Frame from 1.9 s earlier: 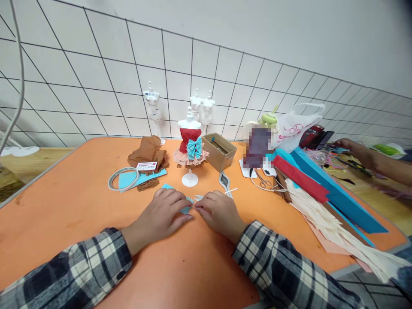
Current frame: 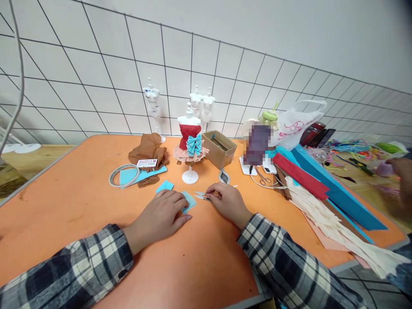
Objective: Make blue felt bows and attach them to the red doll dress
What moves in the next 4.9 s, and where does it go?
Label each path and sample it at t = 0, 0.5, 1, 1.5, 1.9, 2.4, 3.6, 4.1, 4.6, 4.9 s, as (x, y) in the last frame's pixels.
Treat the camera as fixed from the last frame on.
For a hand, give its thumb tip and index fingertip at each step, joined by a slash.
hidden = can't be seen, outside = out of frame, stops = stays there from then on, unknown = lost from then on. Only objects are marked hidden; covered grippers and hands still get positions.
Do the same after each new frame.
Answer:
light blue felt bow piece: (189, 202) (190, 207) hidden hidden hidden hidden (194, 212) (200, 218) (193, 209) (195, 203)
left hand: (190, 216)/(187, 211) (195, 218)/(200, 200) (198, 210)/(201, 203) (198, 211)/(204, 202) (198, 211)/(202, 203) (197, 211)/(204, 201) (194, 217)/(195, 206) (193, 224)/(195, 224) (190, 212)/(195, 201) (195, 214)/(196, 215)
right hand: (208, 195)/(206, 194) (207, 198)/(206, 200) (209, 197)/(207, 199) (208, 198)/(207, 201) (212, 196)/(208, 198) (209, 199)/(208, 200) (200, 208)/(198, 209) (202, 205)/(198, 206) (198, 217)/(197, 217) (200, 210)/(198, 212)

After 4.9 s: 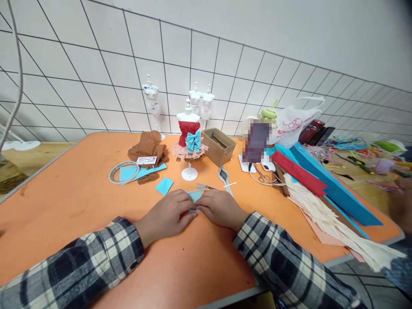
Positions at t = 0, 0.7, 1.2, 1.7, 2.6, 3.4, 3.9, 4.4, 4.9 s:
light blue felt bow piece: (194, 198) (194, 199) (195, 200) (193, 199) (194, 202) (194, 206) (196, 206) (190, 209) hidden
left hand: (194, 210)/(195, 211) (194, 211)/(193, 213) (193, 210)/(193, 212) (191, 209)/(191, 211) (191, 207)/(192, 211) (191, 207)/(192, 210) (190, 206)/(194, 209) (194, 211)/(196, 202) (191, 205)/(192, 210)

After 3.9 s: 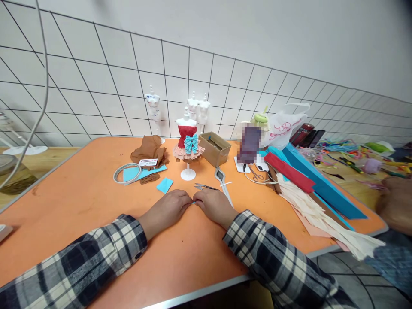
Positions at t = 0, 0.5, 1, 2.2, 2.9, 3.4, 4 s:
light blue felt bow piece: (194, 203) (189, 205) hidden (197, 203) (201, 208) (195, 190) (194, 188)
left hand: (189, 203)/(192, 206) (192, 207)/(194, 199) (189, 202)/(191, 206) (191, 202)/(195, 205) (195, 207)/(199, 209) (191, 193)/(193, 194) (190, 192)/(191, 194)
right hand: (196, 201)/(195, 201) (195, 203)/(195, 203) (194, 203)/(194, 203) (205, 187)/(206, 188) (207, 191)/(206, 193) (207, 182)/(204, 185) (192, 193)/(195, 197)

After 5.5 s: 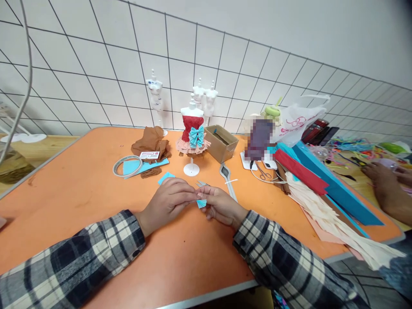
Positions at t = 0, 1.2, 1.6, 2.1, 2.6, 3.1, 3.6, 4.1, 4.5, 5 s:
light blue felt bow piece: (202, 203) (203, 204) (203, 207) (200, 198) (200, 194) (201, 202) (202, 204) (203, 212) (201, 195) (199, 197)
left hand: (190, 197)/(200, 199) (191, 200)/(200, 203) (196, 207)/(199, 208) (194, 200)/(194, 200) (192, 198)/(193, 196) (188, 195)/(200, 196) (190, 197)/(200, 198) (189, 202)/(202, 205) (191, 195)/(196, 194) (193, 196)/(197, 195)
right hand: (197, 196)/(196, 195) (198, 198)/(200, 199) (198, 202)/(199, 203) (199, 192)/(201, 197) (200, 191)/(198, 192) (204, 195)/(200, 197) (202, 202)/(201, 200) (201, 203)/(204, 205) (196, 204)/(198, 192) (198, 198)/(200, 195)

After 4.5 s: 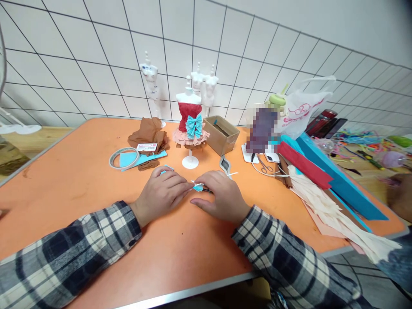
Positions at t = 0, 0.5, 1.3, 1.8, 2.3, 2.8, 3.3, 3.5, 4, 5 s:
light blue felt bow piece: (198, 188) (197, 189) (195, 191) (194, 191) (194, 192) (195, 189) (195, 187) (196, 188) (189, 188) (190, 181)
left hand: (188, 188)/(194, 187) (190, 189)/(194, 188) (194, 190)/(194, 191) (194, 190)/(194, 194) (193, 190)/(193, 194) (194, 187)/(195, 191) (195, 186)/(196, 190) (197, 189)/(195, 191) (197, 193)/(196, 174) (194, 184)/(191, 180)
right hand: (194, 197)/(196, 184) (195, 191)/(198, 188) (196, 191)/(195, 190) (196, 192)/(197, 186) (196, 192)/(193, 191) (198, 187)/(194, 184) (199, 188)/(196, 187) (199, 189)/(195, 187) (195, 188)/(199, 185) (196, 187)/(196, 182)

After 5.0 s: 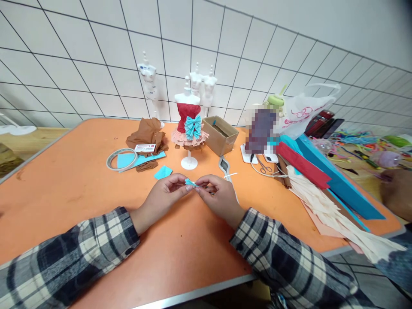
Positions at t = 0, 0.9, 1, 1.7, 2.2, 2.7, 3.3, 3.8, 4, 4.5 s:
light blue felt bow piece: (190, 183) (190, 183) (190, 182) (196, 187) (193, 188) (192, 185) (182, 174) (188, 180) (190, 180) (191, 183)
small black-handled thread snips: hidden hidden hidden hidden hidden (203, 187) (206, 179) (196, 184) stops
left hand: (194, 186)/(191, 182) (193, 185)/(191, 188) (193, 184)/(191, 188) (196, 188)/(196, 198) (192, 185)/(196, 188) (193, 187)/(193, 189) (185, 176)/(185, 178) (191, 182)/(190, 186) (192, 183)/(190, 187) (192, 185)/(191, 189)
right hand: (196, 189)/(196, 184) (198, 189)/(194, 190) (198, 189)/(195, 186) (196, 193)/(192, 186) (197, 190)/(194, 190) (203, 189)/(203, 183) (209, 185)/(208, 181) (199, 187)/(197, 188) (196, 189)/(195, 190) (194, 190)/(196, 191)

